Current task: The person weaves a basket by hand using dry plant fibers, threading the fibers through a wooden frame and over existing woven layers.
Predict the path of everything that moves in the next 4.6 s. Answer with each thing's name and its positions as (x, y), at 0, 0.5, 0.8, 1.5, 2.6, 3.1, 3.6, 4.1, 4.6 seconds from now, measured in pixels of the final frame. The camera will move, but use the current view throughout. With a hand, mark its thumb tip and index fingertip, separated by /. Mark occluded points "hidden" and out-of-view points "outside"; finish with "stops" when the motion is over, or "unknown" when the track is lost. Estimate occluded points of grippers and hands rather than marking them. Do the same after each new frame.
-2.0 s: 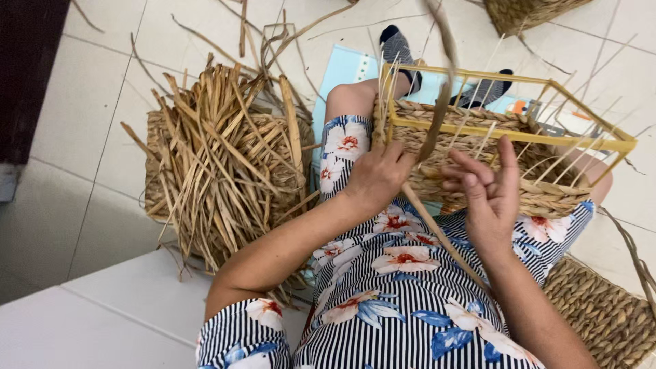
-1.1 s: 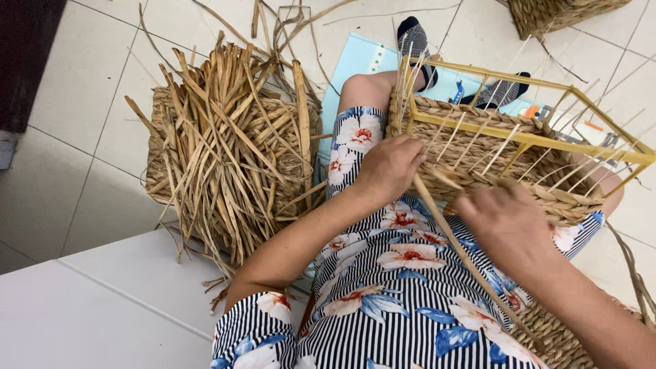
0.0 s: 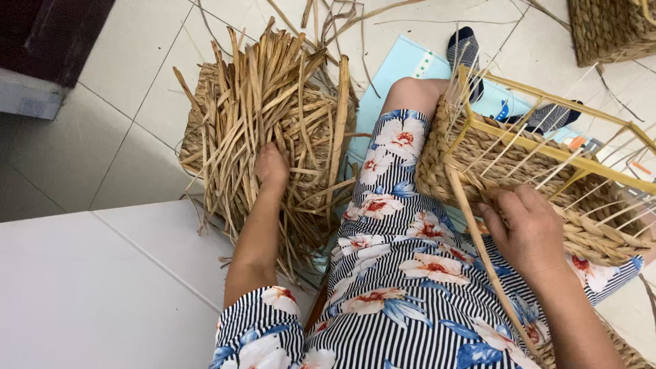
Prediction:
partly woven basket with yellow frame: (538, 174) (541, 174) (544, 175) (551, 167) stops
wide flat dried fiber strand: (339, 123) (339, 123) (339, 123) (274, 69) (337, 132) (511, 212) (526, 212) (578, 240) (589, 247)
long narrow dried fiber strand: (487, 261) (487, 261) (487, 261) (487, 261) (487, 261) (487, 261) (487, 261) (487, 261) (501, 283)
short brownish dried fiber strand: (490, 193) (492, 191) (495, 194) (532, 235) (532, 235) (532, 235) (532, 235) hidden hidden
left hand: (284, 152)/(279, 147) (289, 155)/(279, 157) (326, 138)/(326, 142) (284, 108)/(284, 100) (348, 149)/(350, 143) (370, 120)/(370, 102) (402, 141)/(411, 130) (467, 197)/(471, 193) (460, 193)/(461, 187)
right hand: (483, 204)/(490, 194) (482, 208)/(485, 198) (479, 209)/(482, 198) (563, 189)/(565, 185) (416, 208)/(425, 173) (562, 258)/(572, 265) (592, 255)/(595, 267) (532, 239)/(560, 212) (474, 206)/(477, 200)

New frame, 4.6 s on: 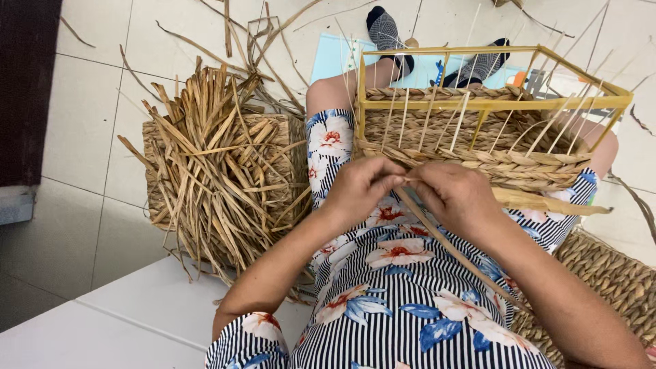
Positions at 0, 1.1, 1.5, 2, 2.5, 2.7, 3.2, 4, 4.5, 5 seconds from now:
wide flat dried fiber strand: (507, 199) (502, 190) (508, 205) (437, 203) (468, 240) (467, 243) (467, 234) (514, 153) (516, 143) (528, 191)
long narrow dried fiber strand: (456, 253) (445, 245) (470, 161) (439, 121) (531, 88) (554, 146) (516, 184) (507, 224) (465, 219) (469, 236)
left hand: (398, 177)/(397, 171) (385, 148)/(383, 136) (386, 161)/(391, 156) (391, 157)/(387, 150) (390, 164)/(396, 157) (391, 161)/(394, 158) (402, 151)/(408, 142) (406, 162)/(409, 156) (405, 154)/(408, 145) (401, 163)/(410, 153)
right hand: (414, 186)/(415, 179) (396, 170)/(397, 159) (435, 169)/(429, 158) (405, 165)/(408, 169) (454, 151)/(443, 125) (441, 164)/(437, 152) (468, 182)/(471, 168) (422, 186)/(429, 178) (432, 160)/(416, 167) (437, 166)/(445, 148)

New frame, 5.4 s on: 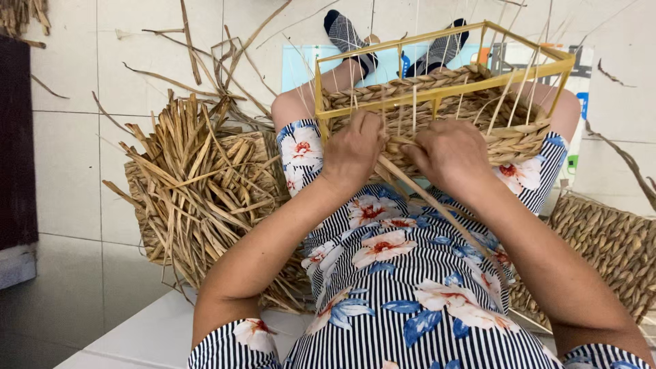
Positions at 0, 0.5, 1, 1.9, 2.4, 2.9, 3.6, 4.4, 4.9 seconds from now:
partly woven basket with yellow frame: (436, 106) (433, 112) (433, 115) (424, 107) (414, 106) (411, 109) (418, 106) stops
wide flat dried fiber strand: (472, 169) (480, 172) (477, 174) (490, 209) (457, 217) (443, 149) (499, 120) (482, 174) (460, 162)
long narrow dried fiber strand: (436, 207) (398, 188) (503, 91) (463, 113) hidden hidden hidden (432, 203) (432, 209)
left hand: (382, 136)/(378, 134) (388, 146)/(390, 142) (396, 154)/(394, 147) (385, 138)/(386, 135) (378, 136)/(370, 136) (381, 137)/(382, 132) (389, 133)/(386, 129) (394, 133)/(394, 126) (397, 135)/(397, 138)
right hand: (409, 152)/(427, 159) (390, 198)/(398, 198) (437, 132)/(434, 121) (407, 166)/(404, 155) (409, 151)/(415, 145) (427, 152)/(423, 145) (414, 159)/(414, 149) (419, 150)/(416, 129) (422, 147)/(433, 151)

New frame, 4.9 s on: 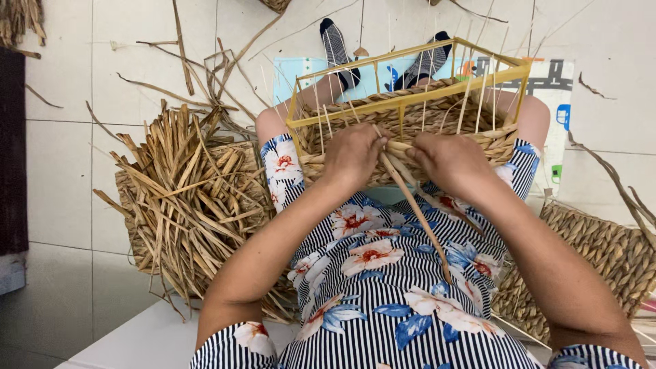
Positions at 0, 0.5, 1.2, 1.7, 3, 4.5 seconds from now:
wide flat dried fiber strand: (446, 169) (466, 168) (497, 176) (451, 246) (440, 236) (446, 231)
long narrow dried fiber strand: (418, 215) (418, 221) (472, 113) (428, 108) (378, 113) (441, 132)
left hand: (384, 141)/(385, 145) (388, 140)/(389, 135) (402, 148)/(396, 145) (391, 153)/(392, 144) (375, 151)/(377, 149) (394, 151)/(392, 137)
right hand: (410, 154)/(420, 158) (392, 190)/(404, 187) (415, 171)/(421, 153) (408, 135)/(408, 134) (395, 127)/(389, 118) (429, 140)/(443, 148)

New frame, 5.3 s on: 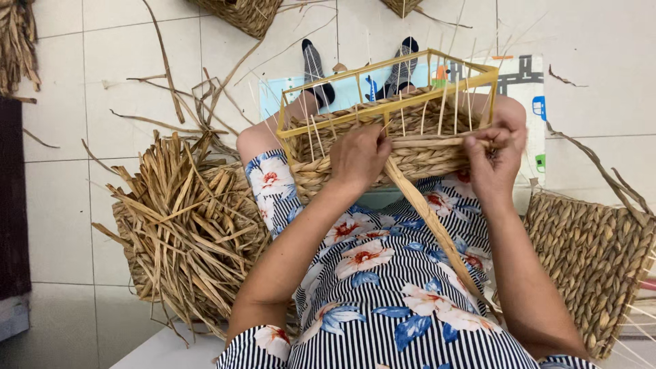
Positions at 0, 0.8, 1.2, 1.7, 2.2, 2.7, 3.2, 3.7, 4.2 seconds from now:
partly woven basket with yellow frame: (390, 127) (383, 135) (381, 137) (382, 132) (384, 134) (385, 134) (383, 131) (383, 136) (384, 137)
wide flat dried fiber strand: (439, 231) (416, 231) (421, 240) (529, 128) (510, 208) (511, 178) (526, 192) (522, 187) (527, 154)
long narrow dried fiber strand: (436, 142) (412, 159) (416, 165) (417, 183) (417, 201) (407, 212) (409, 214) (428, 145) (419, 126)
left hand: (388, 140)/(379, 146) (355, 137)/(353, 129) (382, 151)/(386, 149) (390, 158)/(389, 152) (382, 149)/(382, 147) (398, 156)/(394, 153) (401, 147)/(403, 138) (409, 164)/(409, 157) (397, 159)/(405, 146)
right hand: (464, 143)/(469, 142) (431, 167)/(441, 149) (426, 178)/(430, 174) (434, 150)/(428, 137) (393, 158)/(392, 155) (434, 157)/(437, 139) (428, 170)/(440, 164) (437, 169)/(429, 149) (429, 163)/(428, 146)

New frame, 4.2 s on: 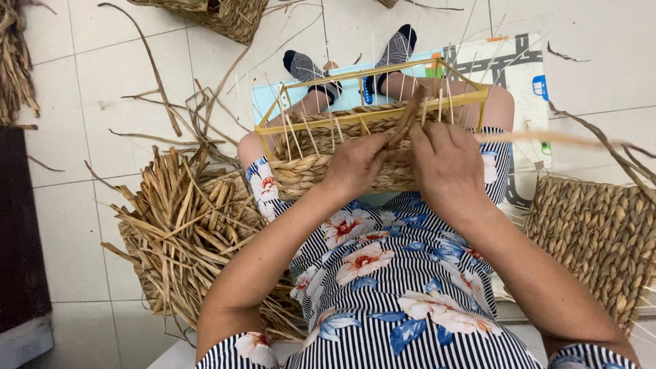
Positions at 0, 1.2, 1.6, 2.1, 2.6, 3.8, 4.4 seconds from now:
wide flat dried fiber strand: (523, 136) (452, 230) (459, 230) (534, 90) (540, 144) (535, 173) (456, 183)
left hand: (389, 152)/(395, 138) (399, 144)/(393, 148) (404, 146)/(408, 139) (410, 150)/(405, 151) (416, 138)/(416, 136) (430, 150)/(433, 148) (440, 142)/(442, 136)
right hand: (421, 154)/(419, 137) (430, 155)/(430, 150) (430, 181)/(438, 159) (429, 153)/(435, 144) (430, 156)/(421, 152) (455, 148)/(460, 137) (447, 165)/(445, 160)

